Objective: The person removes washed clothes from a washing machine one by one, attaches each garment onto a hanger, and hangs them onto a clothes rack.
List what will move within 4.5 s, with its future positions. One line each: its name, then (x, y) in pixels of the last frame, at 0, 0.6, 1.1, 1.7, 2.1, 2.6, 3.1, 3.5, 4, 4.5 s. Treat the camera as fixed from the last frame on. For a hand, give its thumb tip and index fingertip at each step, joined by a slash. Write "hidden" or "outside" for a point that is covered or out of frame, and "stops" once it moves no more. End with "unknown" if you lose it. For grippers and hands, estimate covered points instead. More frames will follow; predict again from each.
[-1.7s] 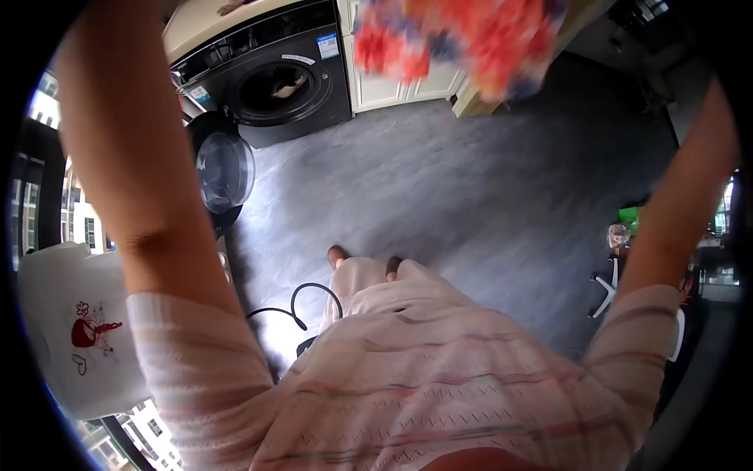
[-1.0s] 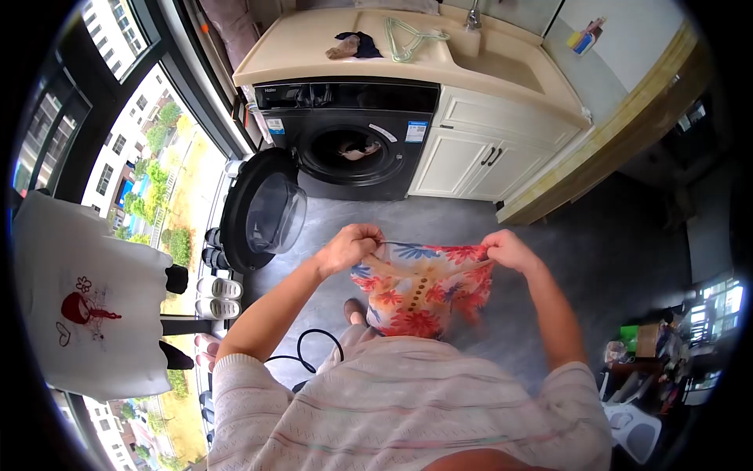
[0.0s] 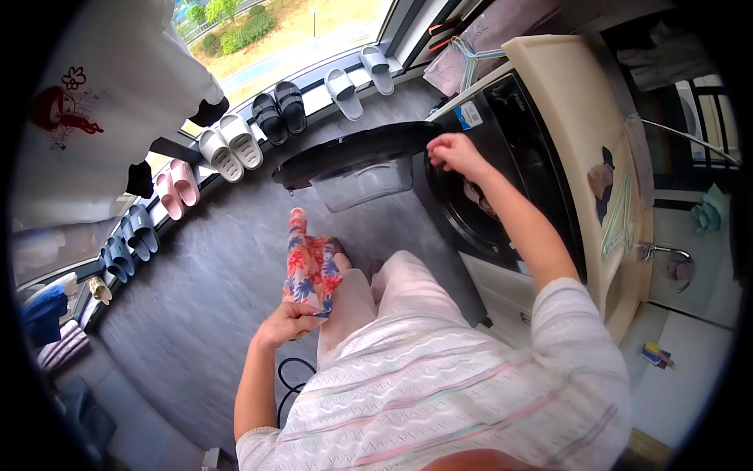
floral blouse: (311, 268) (305, 277) (343, 298) (311, 276) (249, 275) (157, 290) (162, 359) (190, 356) (173, 345) (184, 407)
blue wire hanger: hidden hidden hidden (470, 61) (404, 60) (225, 108) (95, 166) (89, 264) (81, 303) (108, 380)
left hand: (320, 322)/(326, 320) (301, 335)/(306, 332) (317, 346)/(329, 348) (295, 335)/(299, 331) (214, 317)/(219, 312) (127, 278)/(136, 273) (48, 291)/(60, 274) (78, 371)/(72, 357) (98, 402)/(90, 393) (109, 401)/(99, 383)
right hand: (435, 152)/(428, 151) (457, 65)/(458, 65) (476, 55)/(478, 56) (461, 61)/(461, 61) (402, 48)/(402, 48) (256, 29)/(240, 53) unknown

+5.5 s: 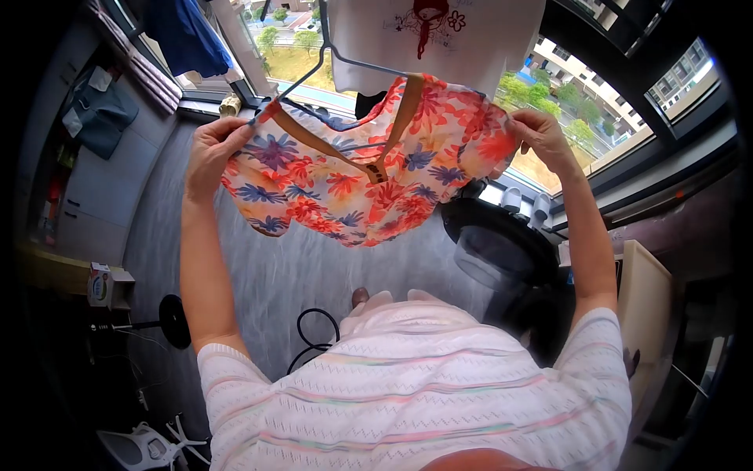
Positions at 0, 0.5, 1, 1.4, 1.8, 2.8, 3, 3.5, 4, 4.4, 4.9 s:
floral blouse: (371, 171) (362, 163) (361, 159) (339, 170) (326, 175) (447, 16) (460, 39) (472, 32) (473, 66) (473, 66) (459, 94)
blue wire hanger: (341, 100) (321, 90) (327, 90) (333, 102) (305, 97) outside outside outside hidden hidden hidden
left hand: (250, 127)/(254, 126) (236, 135)/(240, 131) (237, 133)/(242, 130) (239, 133)/(245, 129) (215, 147)/(220, 141) outside outside (276, 21)/(271, 8) (370, 63)/(355, 52) (384, 69)/(383, 68) (365, 107)/(362, 107)
right hand: (511, 123)/(506, 123) (512, 105)/(504, 85) (507, 103)/(499, 102) (461, 102)/(457, 94) (439, 87)/(448, 93) (580, 8)/(579, 19) (585, 14)/(580, 22) (584, 24)/(579, 21) (536, 128)/(536, 125) (495, 125)/(497, 129) (525, 147)/(523, 145)

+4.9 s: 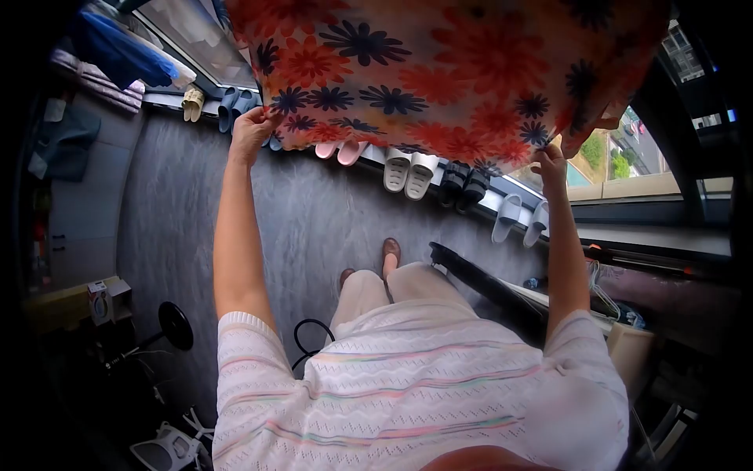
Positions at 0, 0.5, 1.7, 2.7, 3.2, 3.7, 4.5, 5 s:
floral blouse: (429, 77) outside stops
gray bra top: hidden hidden hidden (423, 373) (468, 400) (473, 465) (422, 448) (425, 448)
left hand: (281, 114)/(280, 112) (335, 220)/(329, 213) (414, 369)/(416, 366) (444, 351)/(448, 357) (464, 399)/(469, 391) (479, 428)/(491, 428) (445, 424)/(446, 425) (451, 424)/(452, 422)
right hand: (536, 152)/(534, 147) (457, 315)/(454, 310) (526, 362)/(528, 361) (417, 396)/(419, 390) (480, 409)/(479, 402) outside outside/(434, 466) (424, 470)/(419, 468)

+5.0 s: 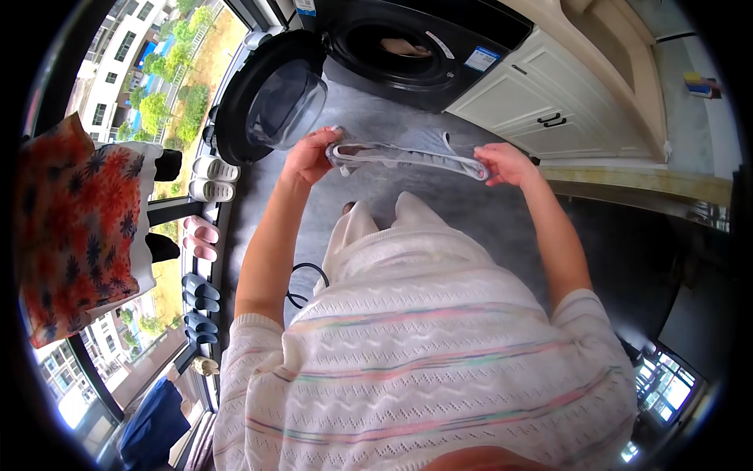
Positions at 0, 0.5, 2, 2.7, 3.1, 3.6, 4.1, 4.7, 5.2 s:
gray bra top: (406, 155) (405, 174) (386, 189) (325, 116) (334, 141) (373, 52) (303, 133) (199, 267) (194, 282)
pale gray wire hanger: hidden hidden hidden hidden hidden outside outside (176, 260) (198, 308)
left hand: (336, 130)/(339, 128) (333, 126)/(339, 123) (309, 156)/(310, 160) (297, 137)/(301, 103) (339, 108)/(340, 112) (356, 62)/(357, 59) (280, 101)/(278, 96) (181, 264)/(171, 251) (186, 290)/(173, 276)
right hand: (477, 153)/(477, 161) (490, 156)/(487, 159) (471, 130)/(471, 140) (346, 103)/(346, 108) outside outside outside (157, 202)/(169, 203) (167, 258)/(190, 266)

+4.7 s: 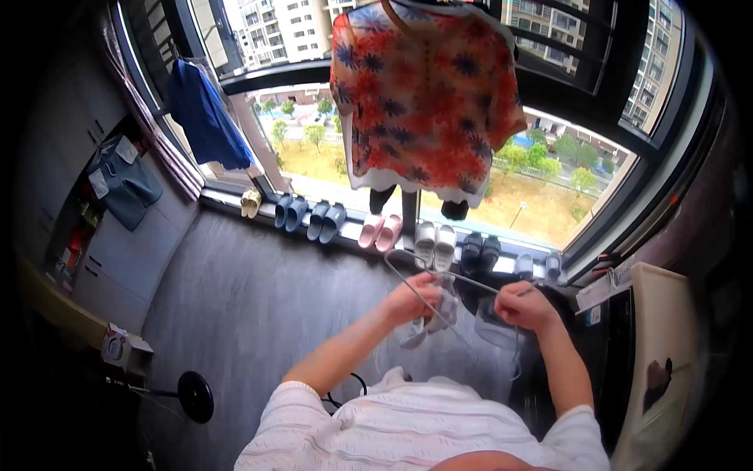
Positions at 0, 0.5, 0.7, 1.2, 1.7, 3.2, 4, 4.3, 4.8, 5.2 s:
gray bra top: (433, 309) (419, 304) (429, 315) (417, 304) (415, 306) (415, 312) (432, 309) (422, 306) (415, 281) (379, 268)
pale gray wire hanger: (453, 300) (396, 302) (421, 328) (453, 297) (451, 295) (465, 266) (459, 275) (442, 271) (419, 246) (382, 231)
left hand: (438, 292)/(444, 278) (418, 297)/(418, 273) (422, 304)/(420, 285) (356, 282)/(361, 281) (354, 266)/(359, 264) (389, 263)/(389, 260) (379, 268)/(380, 263) (363, 267)/(364, 264) (347, 247)/(349, 237) (447, 260)/(446, 257)
right hand: (505, 294)/(503, 305) (444, 279)/(436, 301) (450, 292)/(446, 310) (496, 275)/(492, 288) (480, 275)/(481, 285) (509, 293)/(502, 294) (521, 285)/(517, 279) (507, 281)/(503, 272) (490, 267)/(489, 265) (455, 260)/(453, 256)

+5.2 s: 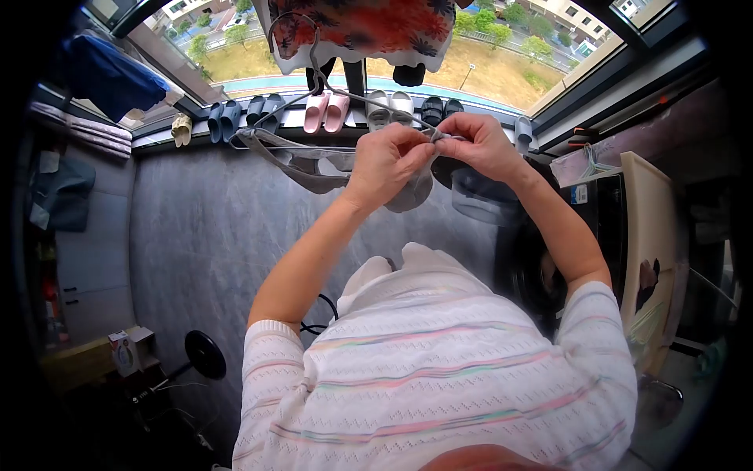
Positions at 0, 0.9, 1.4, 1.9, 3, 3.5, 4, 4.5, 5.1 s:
gray bra top: (335, 167) (384, 73) (400, 15) outside outside hidden hidden hidden hidden
pale gray wire hanger: (329, 121) outside outside hidden hidden hidden hidden hidden hidden
beige bra: (549, 269) (549, 269) (549, 269) (549, 269) (549, 269) (549, 269) (549, 269) (549, 264) (510, 268)
left hand: (429, 147)/(426, 141) (327, 13)/(325, 2) outside unknown
right hand: (440, 146)/(436, 139) (473, 26)/(464, 24) outside outside outside (530, 294)/(527, 295) (534, 301)/(534, 300) (544, 275)/(546, 272) (540, 264)/(539, 262)

